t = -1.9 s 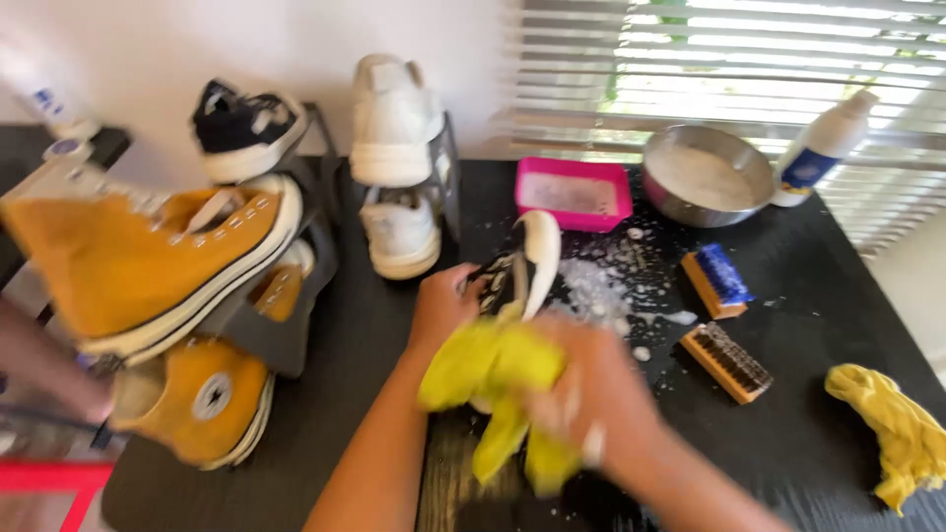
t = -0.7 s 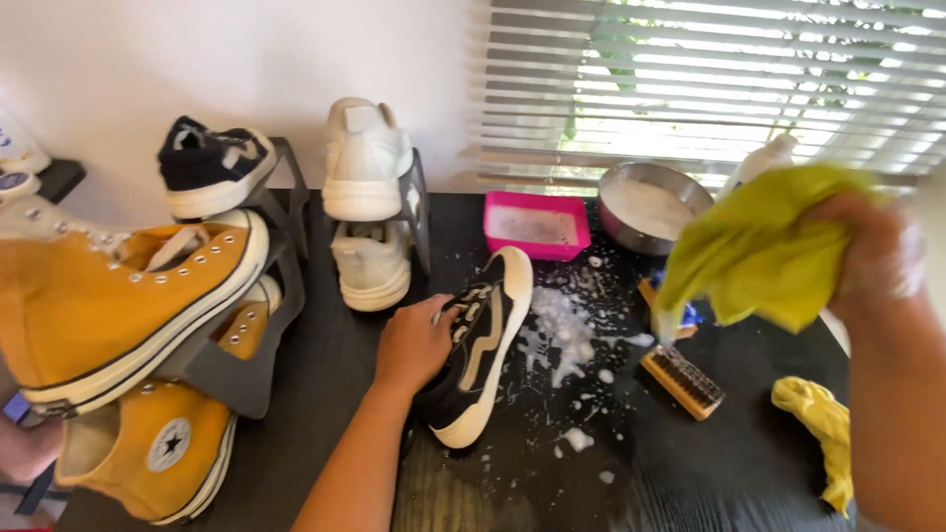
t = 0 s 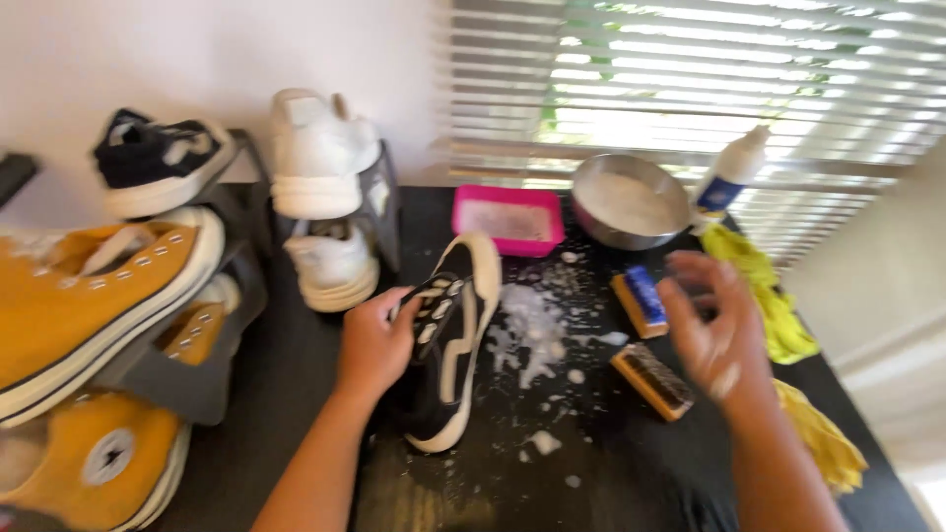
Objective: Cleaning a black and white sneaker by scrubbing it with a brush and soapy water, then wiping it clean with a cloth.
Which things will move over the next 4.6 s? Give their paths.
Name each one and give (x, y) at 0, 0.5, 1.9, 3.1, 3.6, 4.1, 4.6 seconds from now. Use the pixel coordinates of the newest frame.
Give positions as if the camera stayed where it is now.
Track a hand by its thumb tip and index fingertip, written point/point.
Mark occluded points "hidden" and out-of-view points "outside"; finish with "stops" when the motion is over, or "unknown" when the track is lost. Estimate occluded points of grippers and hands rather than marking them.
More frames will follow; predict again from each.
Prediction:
black and white sneaker: (451, 340) (539, 328) (414, 287) (513, 332) (470, 337) (457, 348) (465, 359)
left hand: (413, 300)/(417, 290) (481, 334)/(494, 295) (389, 289)/(402, 276) (425, 310)/(456, 303) (410, 311)/(424, 280) (437, 320)/(438, 285) (486, 345)/(476, 315)
right hand: (660, 283)/(675, 255) (544, 385)/(535, 343) (612, 350)/(549, 319) (628, 321)/(606, 300) (562, 351)/(567, 296) (529, 381)/(534, 317) (545, 368)/(544, 341)

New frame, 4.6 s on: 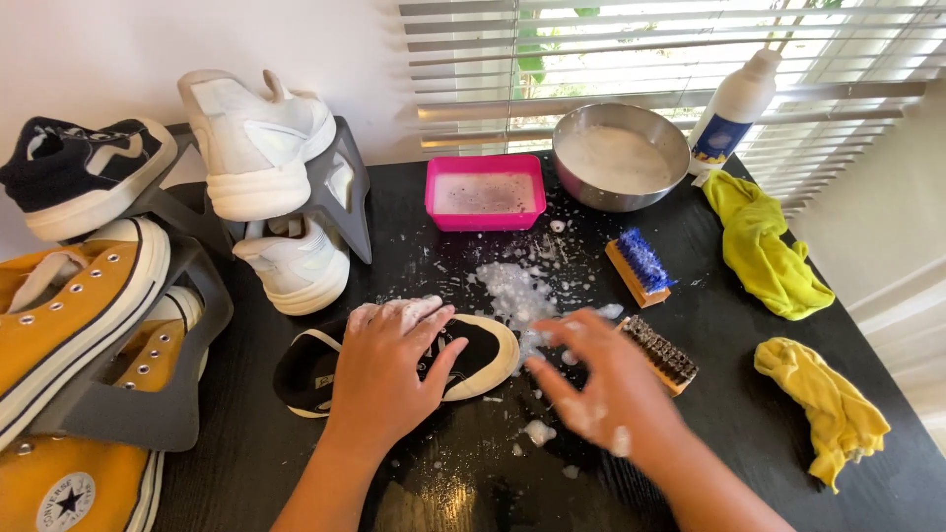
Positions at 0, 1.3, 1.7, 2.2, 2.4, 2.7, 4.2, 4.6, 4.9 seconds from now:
blue-bristled wooden brush: (639, 266) (638, 263) (634, 241) (625, 135) (608, 158) (607, 157) (613, 118) (598, 112) (494, 162)
left hand: (461, 342)/(449, 309) (423, 317)/(410, 314) stops
right hand: (528, 360)/(528, 328) (621, 296)/(662, 247) (638, 238)/(657, 223) (618, 165)/(634, 119) (608, 175)/(619, 144) (602, 181)/(615, 151) (603, 136)/(627, 100) (583, 133)/(611, 92) (492, 191)/(483, 146)

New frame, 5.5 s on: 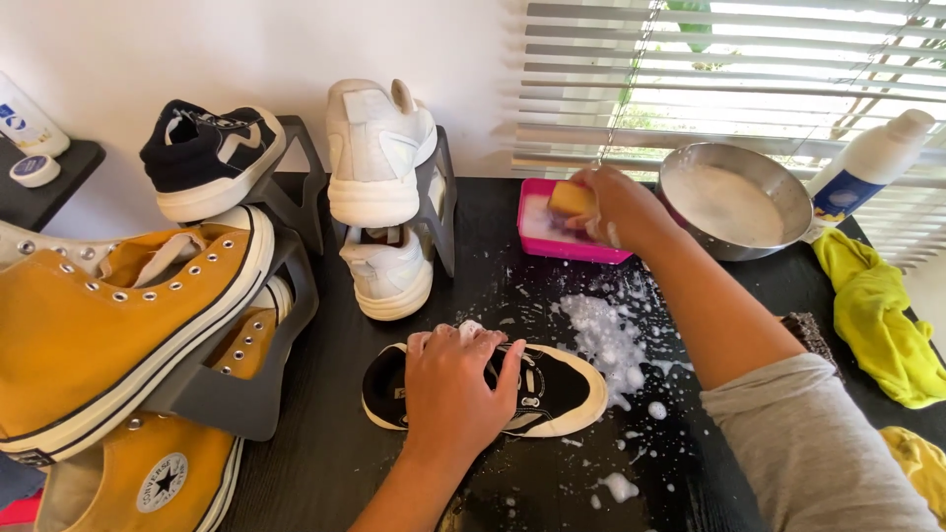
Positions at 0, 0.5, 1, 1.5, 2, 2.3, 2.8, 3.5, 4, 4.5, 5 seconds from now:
black and white sneaker: (520, 390) (523, 393) (519, 394) (522, 394) (526, 397) (435, 389) (434, 386) (435, 387) (436, 387) (433, 388) (434, 394)
blue-bristled wooden brush: (572, 199) (596, 186) (593, 186) (607, 181) (635, 192) (632, 361) (616, 431) (611, 446) (630, 390) (606, 460) (632, 403)
left hand: (519, 344)/(499, 336) (520, 346)/(498, 337) (520, 346)/(498, 339) (520, 347)/(499, 340) (523, 353)/(509, 344) (560, 394)/(543, 346) (555, 393)/(547, 352) (556, 393)/(555, 353) stops
right hand: (572, 234)/(572, 188) (581, 216)/(603, 168) (606, 222)/(598, 169) (590, 196)/(605, 181) (632, 191)/(630, 162) (649, 346)/(632, 368) (604, 450)/(602, 431) (599, 472)/(592, 433) (611, 396)/(610, 370) (593, 482)/(589, 449) (614, 409)/(607, 377)

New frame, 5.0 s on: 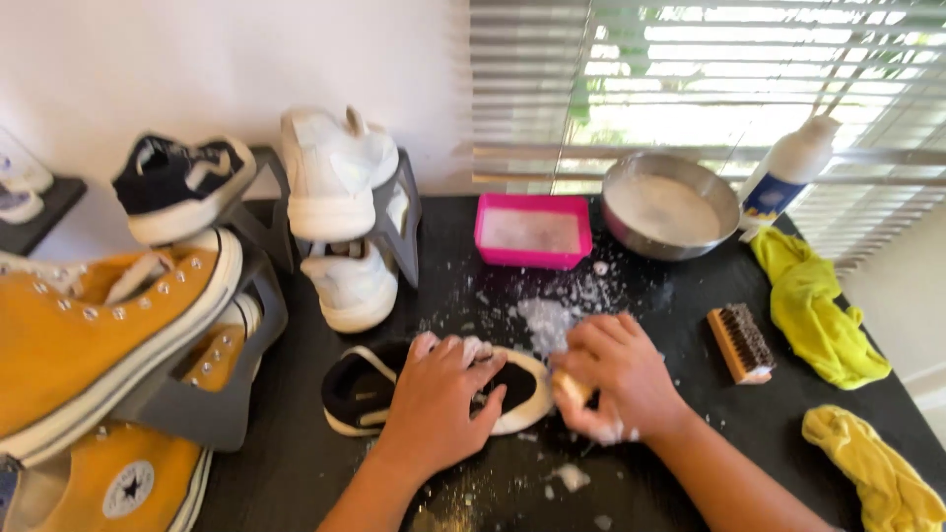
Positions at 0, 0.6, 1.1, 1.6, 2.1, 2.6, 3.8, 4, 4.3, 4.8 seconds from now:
black and white sneaker: (390, 389) (387, 388) (390, 385) (388, 387) (384, 383) (383, 385) (380, 368) (381, 360) stops
blue-bristled wooden brush: (572, 386) (555, 410) (572, 406) (555, 413) (570, 412) (554, 408) (558, 430) (553, 403) (549, 404) (534, 454)
left hand: (504, 386)/(503, 352) (502, 383)/(501, 349) (500, 382)/(502, 351) (499, 381)/(500, 354) (497, 381)/(498, 355) (497, 379)/(498, 351) (483, 409)/(505, 388) (479, 403)/(505, 398) (480, 406)/(497, 395) (488, 409)/(498, 399)
right hand: (555, 392)/(551, 364) (538, 413)/(539, 410) (561, 413)/(555, 396) (544, 434)/(543, 416) (560, 440)/(560, 410) (540, 411)/(540, 412) (546, 448)/(537, 421) (536, 415)/(539, 397) (535, 410)/(537, 396) (518, 471)/(517, 444)

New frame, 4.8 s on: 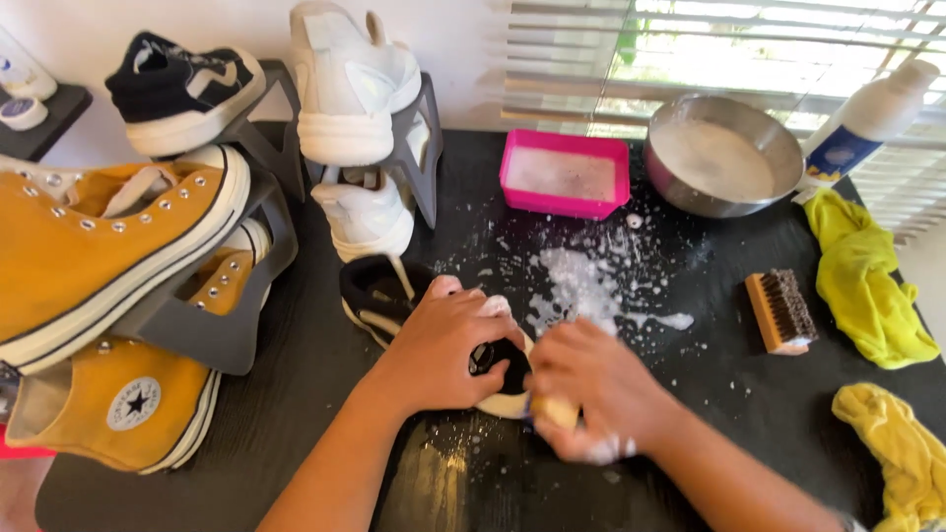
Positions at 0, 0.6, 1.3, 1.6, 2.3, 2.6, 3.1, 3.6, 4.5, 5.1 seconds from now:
blue-bristled wooden brush: (553, 411) (550, 422) (555, 406) (553, 419) (571, 377) (553, 401) (592, 356) (555, 409) (596, 356) (590, 348)
left hand: (508, 363)/(519, 353) (519, 357)/(517, 346) (517, 359)/(520, 345) (516, 358)/(518, 346) (522, 342)/(524, 316) stops
right hand: (536, 427)/(535, 399) (532, 440)/(533, 413) (537, 424)/(544, 402) (536, 436)/(542, 414) (551, 375)/(555, 375) (538, 405)/(539, 388) (567, 361)/(582, 341) (539, 422)/(539, 394) (571, 374)/(580, 350) (563, 356)/(578, 344)

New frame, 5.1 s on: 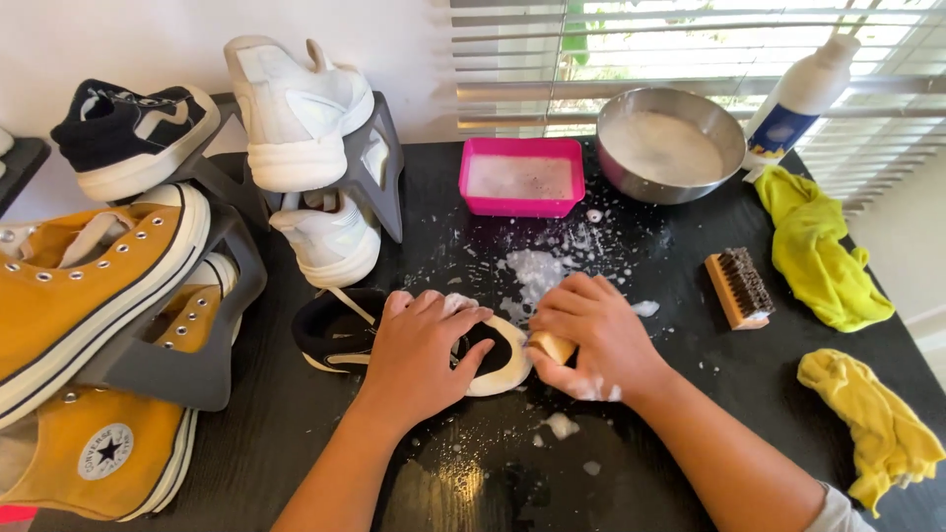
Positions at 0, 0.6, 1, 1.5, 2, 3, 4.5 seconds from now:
black and white sneaker: (359, 335) (363, 333) (362, 335) (362, 332) (367, 322) (366, 322) (432, 355)
blue-bristled wooden brush: (551, 346) (540, 372) (552, 339) (541, 404) (548, 379) (542, 380) (510, 339)
left hand: (491, 343)/(487, 315) (491, 342)/(488, 310) (492, 342)/(489, 314) (491, 353)/(489, 327) (491, 365)/(492, 342) (487, 361)/(501, 344) (463, 332)/(457, 321)
right hand: (525, 357)/(541, 343) (526, 383)/(525, 370) (534, 336)/(538, 329) (519, 431)/(525, 399) (533, 391)/(542, 372) (521, 386)/(521, 383) (510, 381)/(480, 318)

